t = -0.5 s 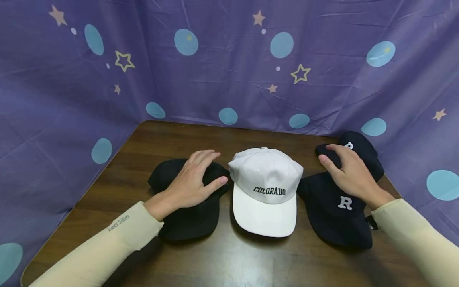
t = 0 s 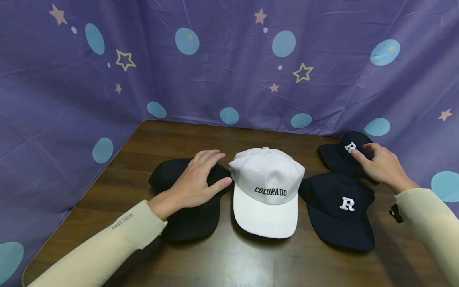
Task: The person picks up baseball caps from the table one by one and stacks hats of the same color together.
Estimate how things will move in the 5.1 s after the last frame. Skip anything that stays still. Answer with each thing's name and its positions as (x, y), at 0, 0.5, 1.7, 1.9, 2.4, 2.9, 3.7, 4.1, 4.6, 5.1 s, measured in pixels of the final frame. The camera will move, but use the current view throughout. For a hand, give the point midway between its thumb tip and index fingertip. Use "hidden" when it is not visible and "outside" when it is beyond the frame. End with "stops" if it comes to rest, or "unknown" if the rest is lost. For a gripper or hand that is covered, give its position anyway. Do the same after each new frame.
navy baseball cap with white R: (350, 154) (352, 155) (349, 155) (356, 151) (374, 134) (368, 138) (362, 175) (353, 189) (347, 194) (346, 200)
right hand: (353, 149) (370, 146) (366, 148) (368, 137) (391, 117) (396, 117) (380, 150) (364, 163) (350, 167) (357, 160)

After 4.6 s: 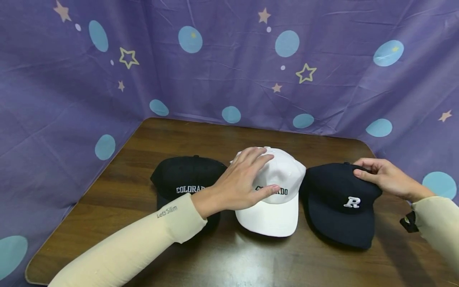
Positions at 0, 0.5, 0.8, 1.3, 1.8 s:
navy baseball cap with white R: (344, 199) (341, 206) (341, 206) (335, 208) (332, 206)
left hand: (271, 172) (267, 171) (265, 170) (259, 169) (255, 168)
right hand: (348, 172) (356, 166) (346, 180) (327, 191) (325, 191)

